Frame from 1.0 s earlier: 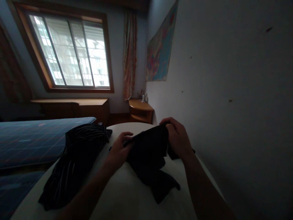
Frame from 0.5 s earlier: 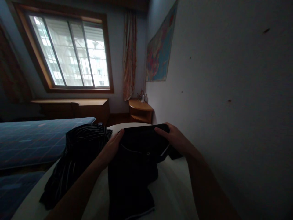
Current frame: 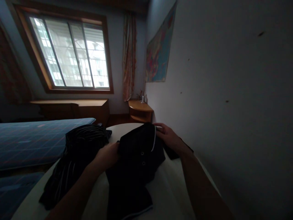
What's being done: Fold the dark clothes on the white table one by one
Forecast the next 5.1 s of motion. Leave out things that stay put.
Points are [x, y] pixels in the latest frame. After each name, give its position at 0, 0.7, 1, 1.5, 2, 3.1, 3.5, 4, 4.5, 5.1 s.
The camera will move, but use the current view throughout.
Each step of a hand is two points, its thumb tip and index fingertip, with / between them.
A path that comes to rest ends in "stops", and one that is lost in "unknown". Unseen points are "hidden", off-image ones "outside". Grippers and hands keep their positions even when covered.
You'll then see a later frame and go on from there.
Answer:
navy polo shirt with white trim: [134, 166] [131, 177] [134, 154] [137, 159] [138, 151] [144, 152] [146, 150] [141, 147] [140, 148] [137, 175]
left hand: [118, 151]/[121, 149] [125, 155]/[129, 151] [121, 142]/[117, 131] [128, 172]/[131, 169] [122, 148]/[117, 149] [126, 146]/[118, 136] [133, 152]/[134, 151] [114, 146]/[111, 136] [126, 161]/[126, 163] [112, 219]/[118, 216]
right hand: [153, 132]/[152, 127] [150, 161]/[148, 158] [153, 131]/[153, 129] [154, 156]/[152, 147] [150, 145]/[154, 146] [160, 146]/[161, 135] [168, 143]/[165, 140] [171, 135]/[171, 131] [155, 165]/[149, 160] [160, 217]/[152, 219]

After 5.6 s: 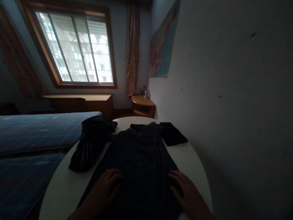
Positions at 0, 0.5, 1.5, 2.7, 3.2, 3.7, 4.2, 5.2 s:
navy polo shirt with white trim: [136, 172] [140, 170] [142, 163] [139, 158] [137, 165] [140, 163] [140, 163] [140, 158]
left hand: [118, 183]/[123, 180] [114, 175]/[116, 172] [127, 149]/[124, 149] [130, 133]/[130, 132] [132, 148]/[132, 143] [135, 148]/[131, 142] [134, 146]/[130, 139] [131, 143]/[126, 136]
right hand: [171, 184]/[168, 175] [178, 180]/[175, 174] unknown

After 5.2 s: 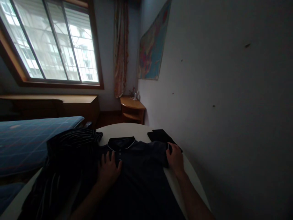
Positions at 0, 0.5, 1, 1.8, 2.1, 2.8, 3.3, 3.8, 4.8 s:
navy polo shirt with white trim: [130, 183] [133, 180] [131, 180] [133, 179] [132, 182] [126, 191] [126, 191] [126, 191] [131, 182]
left hand: [119, 160]/[114, 151] [134, 140]/[136, 137] [131, 139]/[131, 133] [133, 142]/[134, 137] [132, 155]/[132, 149] [129, 166]/[127, 155] [125, 163]/[125, 154] [128, 163]/[125, 154] [131, 161]/[130, 151]
right hand: [169, 149]/[169, 142] [162, 149]/[160, 146] [162, 149]/[163, 145] [166, 149]/[164, 147] [167, 149]/[167, 146] [151, 158]/[149, 153] [146, 177]/[146, 165] outside/[135, 198] [164, 148]/[164, 144]

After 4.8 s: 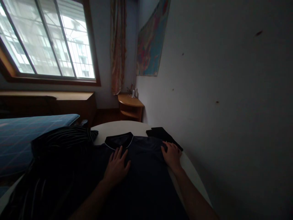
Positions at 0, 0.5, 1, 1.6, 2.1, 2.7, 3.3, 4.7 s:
navy polo shirt with white trim: [128, 183] [128, 184] [127, 184] [127, 185] [128, 184] [126, 186] [125, 188] [124, 186]
left hand: [129, 161]/[127, 150] [129, 161]/[127, 150] [129, 161]/[128, 150] [129, 161]/[128, 150] [129, 161]/[128, 150] [129, 161]/[128, 150] [130, 161]/[128, 150] [137, 173]/[143, 161]
right hand: [163, 147]/[163, 142] [165, 143]/[163, 139] [152, 155]/[148, 142] [149, 157]/[148, 156] [137, 172]/[136, 156] [151, 160]/[144, 155] [162, 164]/[154, 156] [165, 156]/[164, 157]

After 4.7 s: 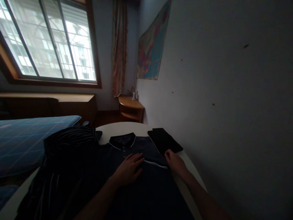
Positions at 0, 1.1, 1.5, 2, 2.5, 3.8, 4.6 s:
left hand: [141, 170]/[146, 160] [141, 170]/[146, 160] [141, 169]/[147, 161] [141, 169]/[146, 160] [141, 171]/[146, 161] [141, 164]/[147, 157] [144, 172]/[148, 159]
right hand: [166, 155]/[165, 156] [167, 159]/[163, 157] [167, 159]/[160, 153] [161, 155]/[163, 158] [159, 156]/[160, 154] [150, 184]/[145, 178] [147, 139]/[147, 142]

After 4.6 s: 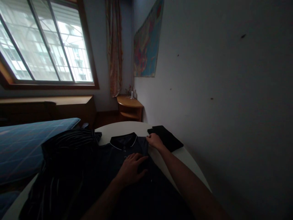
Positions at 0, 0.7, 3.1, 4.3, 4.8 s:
navy polo shirt with white trim: [126, 183] [124, 182] [124, 184] [118, 187] [126, 168]
left hand: [146, 171]/[149, 157] [140, 158]/[139, 161] [138, 145]/[133, 140] [132, 157]/[127, 148] [136, 141]/[132, 135]
right hand: [147, 137]/[148, 140] [138, 136]/[137, 135] outside [134, 196]/[135, 174] [136, 163]/[138, 152]

